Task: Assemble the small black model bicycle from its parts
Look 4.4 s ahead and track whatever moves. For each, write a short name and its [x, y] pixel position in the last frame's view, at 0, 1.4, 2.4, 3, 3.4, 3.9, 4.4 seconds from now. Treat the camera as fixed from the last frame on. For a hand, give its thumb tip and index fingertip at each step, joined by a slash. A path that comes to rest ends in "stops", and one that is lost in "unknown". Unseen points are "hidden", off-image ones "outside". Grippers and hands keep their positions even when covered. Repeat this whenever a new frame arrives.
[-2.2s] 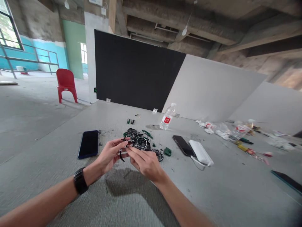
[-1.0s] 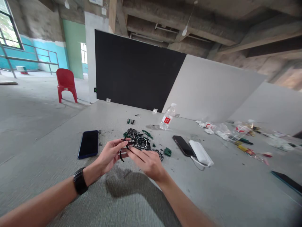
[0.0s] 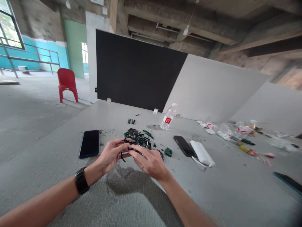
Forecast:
black model bicycle frame: [125, 150] [124, 139] stops
left hand: [130, 143]/[132, 141] [126, 139]/[127, 137] stops
right hand: [136, 156]/[129, 152] [139, 157]/[134, 157] [145, 176]/[138, 178] [144, 176]/[138, 177] [144, 177]/[138, 179] [145, 179]/[137, 177] [147, 179]/[137, 178]

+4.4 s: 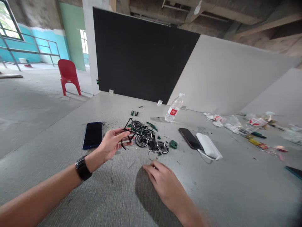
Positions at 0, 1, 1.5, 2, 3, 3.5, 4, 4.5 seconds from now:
black model bicycle frame: [128, 133] [130, 141] [129, 140] stops
left hand: [131, 132]/[132, 130] [135, 138]/[137, 136] [135, 138]/[137, 137] [135, 138]/[136, 136] [133, 139]/[134, 141] stops
right hand: [152, 171]/[142, 169] [140, 136]/[133, 136] [138, 137]/[132, 138] [140, 138]/[135, 141] [139, 138]/[134, 139] [138, 138]/[131, 137] [142, 140]/[132, 139] [142, 139]/[133, 139]

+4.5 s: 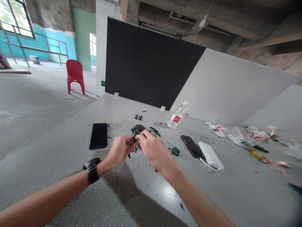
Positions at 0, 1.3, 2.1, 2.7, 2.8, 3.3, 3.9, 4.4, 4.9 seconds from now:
black model bicycle frame: [134, 142] [138, 144] [143, 143] [139, 140] [139, 140] [136, 144] [136, 144] [136, 142] [133, 137]
left hand: [138, 143]/[138, 146] [140, 147]/[143, 137] [142, 150]/[145, 135] [143, 139]/[142, 136] [143, 140]/[143, 137] [143, 142]/[137, 142] [143, 143]/[138, 140] [144, 147]/[141, 135] [138, 138]/[137, 130]
right hand: [147, 144]/[138, 143] [148, 148]/[142, 145] [147, 143]/[145, 148] [146, 144]/[147, 145] [144, 144]/[146, 147] [141, 147]/[144, 153] [141, 147]/[142, 152] [144, 145]/[145, 151] [158, 137]/[156, 141]

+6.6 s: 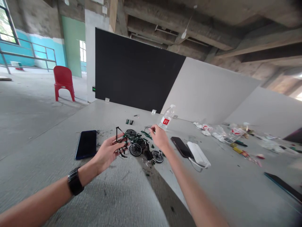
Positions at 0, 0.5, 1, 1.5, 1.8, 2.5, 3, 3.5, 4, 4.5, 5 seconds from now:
black model bicycle frame: [121, 141] [125, 144] [125, 145] [125, 144] [126, 146] stops
small black screwdriver: [151, 129] [144, 145] [141, 150] [143, 149] [138, 153] [135, 155] [135, 156] [131, 153] stops
left hand: [125, 141]/[126, 133] [129, 147]/[129, 136] [130, 146]/[129, 136] [131, 146]/[130, 137] [132, 150]/[133, 141] [128, 152]/[131, 145] [128, 153]/[130, 150] [128, 152]/[130, 146] [127, 151]/[129, 144] [128, 151]/[130, 142] [128, 150]/[130, 141]
right hand: [149, 130]/[150, 131] [141, 143]/[140, 144] [137, 149]/[136, 149] [138, 148]/[139, 150] [134, 152]/[130, 151] [131, 153]/[130, 155] [133, 157]/[129, 158] [132, 155]/[128, 156] [132, 156]/[128, 157] [132, 156]/[129, 157] [132, 156]/[129, 161]

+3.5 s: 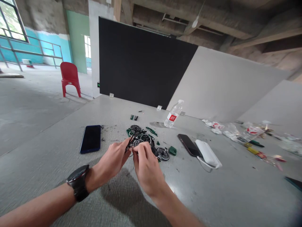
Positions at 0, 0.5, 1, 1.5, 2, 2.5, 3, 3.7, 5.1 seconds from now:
small black screwdriver: [135, 150] [135, 149] [135, 148] [135, 150] [143, 151] [143, 149] [152, 150] stops
left hand: [132, 149]/[135, 142] [132, 148]/[134, 141] [132, 147]/[135, 138] [133, 147]/[134, 137] [133, 151]/[134, 133] [132, 147]/[135, 135] [135, 143]/[136, 138] [136, 144]/[134, 141] [137, 147]/[136, 143]
right hand: [137, 152]/[132, 153] [136, 153]/[132, 154] [137, 153]/[133, 154] [136, 153]/[134, 159] [138, 147]/[138, 155] [139, 144]/[138, 154] [139, 147]/[149, 152] [137, 151]/[148, 153] [137, 150]/[148, 154]

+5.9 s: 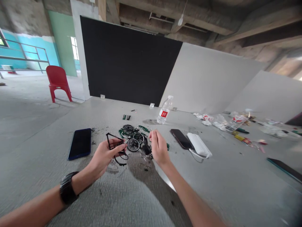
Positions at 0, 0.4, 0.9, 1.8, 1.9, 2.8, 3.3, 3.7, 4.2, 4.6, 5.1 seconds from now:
black model bicycle frame: [116, 146] [115, 147] [115, 147] [114, 144] [113, 144] [117, 145] [117, 145] [116, 146] [106, 137] stops
small black screwdriver: [151, 134] [157, 139] [157, 139] [157, 139] [157, 139] [157, 139] [157, 139] [157, 139] [157, 139] [157, 139] hidden
left hand: [127, 144]/[125, 142] [125, 143]/[125, 142] [126, 146]/[125, 141] [125, 144]/[122, 140] [125, 144]/[122, 140] [125, 143]/[125, 140] [124, 143]/[124, 141] [127, 146]/[125, 142] [117, 134]/[115, 130] stops
right hand: [153, 131]/[150, 139] [159, 135]/[154, 134] [145, 147]/[146, 146] [139, 148]/[136, 149] [139, 147]/[136, 149] [123, 153]/[125, 152] [123, 151]/[126, 151] [122, 153]/[124, 152] [135, 149]/[132, 145] [138, 147]/[134, 145] [143, 145]/[138, 143]

